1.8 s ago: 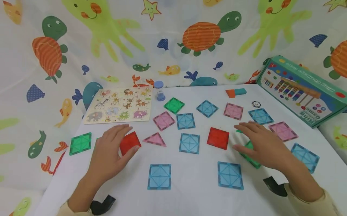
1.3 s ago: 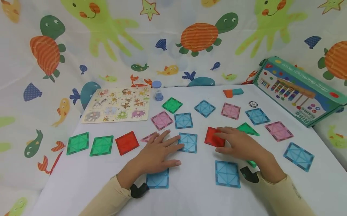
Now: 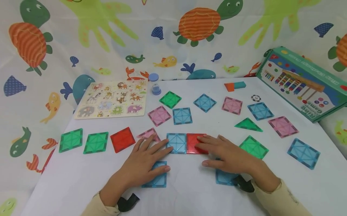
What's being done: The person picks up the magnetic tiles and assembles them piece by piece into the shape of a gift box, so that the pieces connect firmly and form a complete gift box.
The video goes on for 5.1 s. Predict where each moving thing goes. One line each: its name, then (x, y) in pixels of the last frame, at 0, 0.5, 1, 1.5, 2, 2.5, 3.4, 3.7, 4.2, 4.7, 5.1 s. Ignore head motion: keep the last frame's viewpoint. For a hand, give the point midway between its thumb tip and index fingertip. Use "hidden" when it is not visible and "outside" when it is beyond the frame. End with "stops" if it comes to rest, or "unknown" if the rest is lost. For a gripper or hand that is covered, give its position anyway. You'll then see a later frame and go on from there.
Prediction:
green square magnetic tile: (253, 148) (251, 147) (229, 140) (216, 143) stops
blue square magnetic tile: (228, 175) (228, 175) (228, 175) (228, 175) (228, 172) (227, 172) (243, 143) (237, 141) (237, 145) stops
right hand: (199, 154) (249, 151) (226, 144) (213, 148) (225, 169) (221, 175) (238, 144) (232, 141) (232, 141) (246, 129) (240, 128)

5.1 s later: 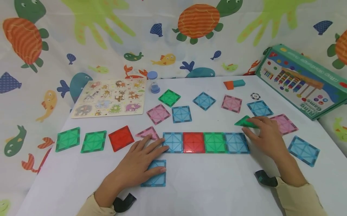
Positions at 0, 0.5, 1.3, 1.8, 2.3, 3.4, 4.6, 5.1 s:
green triangular magnetic tile: (247, 122) hidden hidden (240, 125) (255, 129) (265, 128) stops
blue square magnetic tile: (204, 101) (203, 101) (215, 117) (214, 118) (214, 118) (230, 123) hidden hidden
blue square magnetic tile: (182, 114) (182, 114) (182, 114) (182, 114) (182, 114) (182, 114) (208, 121) (212, 124)
right hand: (240, 126) (201, 102) (211, 118) (231, 127) (244, 132) (225, 131) (204, 121) (200, 122)

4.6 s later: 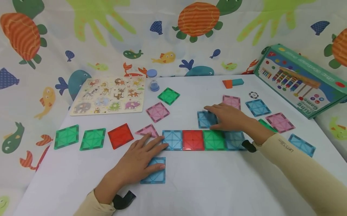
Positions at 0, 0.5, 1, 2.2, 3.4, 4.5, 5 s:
pink square magnetic tile: (158, 112) (158, 112) (157, 112) (169, 121) (192, 121) stops
green square magnetic tile: (169, 96) (169, 96) (169, 96) (169, 96) (165, 99) (172, 122) (175, 121)
right hand: (204, 119) (199, 120) (154, 111) (159, 122) (157, 101) (183, 129) (229, 144)

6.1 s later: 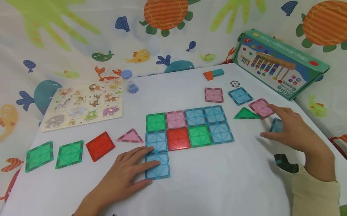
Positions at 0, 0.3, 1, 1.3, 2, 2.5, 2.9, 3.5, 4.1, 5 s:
blue square magnetic tile: (279, 127) (282, 128) (226, 165) (184, 170) (181, 163) stops
pink square magnetic tile: (262, 108) (262, 108) (262, 108) (262, 108) (261, 107) (279, 115) (286, 153) (206, 165) (204, 159) (204, 159)
blue square magnetic tile: (240, 96) (240, 96) (240, 96) (240, 96) (240, 96) (240, 96) (240, 96) (240, 96) (239, 96) (285, 140)
right hand: (259, 120) (275, 127) (217, 164) (178, 171) (254, 99) (273, 105) (275, 143) (194, 169) (231, 96) (283, 139)

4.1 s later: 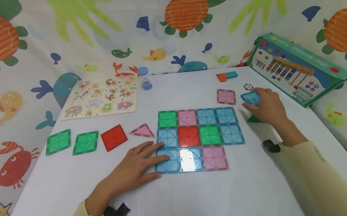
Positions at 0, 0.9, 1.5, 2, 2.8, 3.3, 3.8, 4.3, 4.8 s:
blue square magnetic tile: (253, 98) (299, 147) (239, 157) stops
right hand: (244, 98) (297, 146) (234, 161) (233, 160) (230, 135) (235, 129) stops

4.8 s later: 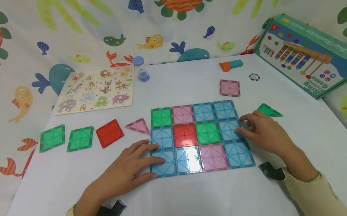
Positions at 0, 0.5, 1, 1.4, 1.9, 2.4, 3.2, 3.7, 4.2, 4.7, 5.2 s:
blue square magnetic tile: (224, 110) (224, 110) (224, 110) (224, 110) (224, 110) (224, 110) (224, 110) (224, 110) (226, 112) (228, 112) (232, 105)
right hand: (237, 128) (237, 128) (236, 128) (237, 128) (237, 128) (237, 128) (237, 128) (237, 128) (228, 121) (224, 123) (224, 115)

